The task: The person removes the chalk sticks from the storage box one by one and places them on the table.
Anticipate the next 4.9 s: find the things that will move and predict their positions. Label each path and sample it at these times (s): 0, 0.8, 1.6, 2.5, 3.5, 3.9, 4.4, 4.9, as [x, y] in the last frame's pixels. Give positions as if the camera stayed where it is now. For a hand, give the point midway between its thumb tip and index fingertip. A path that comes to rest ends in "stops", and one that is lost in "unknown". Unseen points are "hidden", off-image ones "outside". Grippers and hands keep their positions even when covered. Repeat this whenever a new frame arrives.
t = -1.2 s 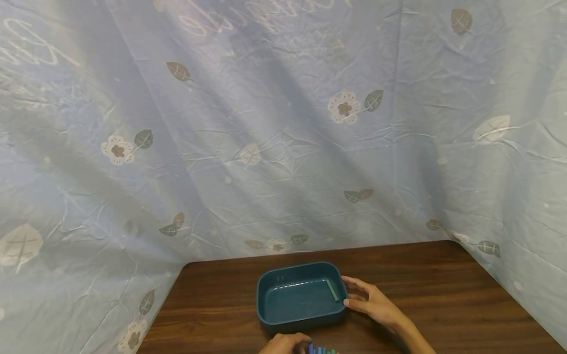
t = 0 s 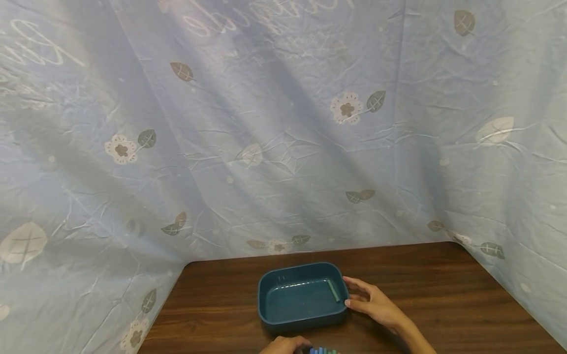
left hand: outside [316, 327] [325, 285] [332, 280] [333, 289] [332, 289] [331, 283] [325, 280]

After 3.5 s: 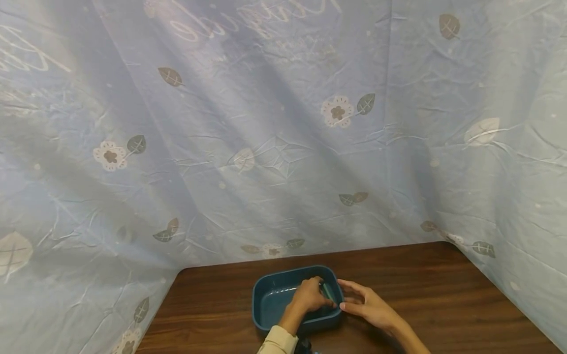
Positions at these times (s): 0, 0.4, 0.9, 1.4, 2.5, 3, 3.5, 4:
green chalk stick: [329, 292] [328, 292] [327, 288] [320, 286] [313, 324] [310, 340] [305, 350] outside
left hand: [328, 292] [327, 292] [326, 286] [320, 283] [313, 321] [310, 337] [303, 349] outside

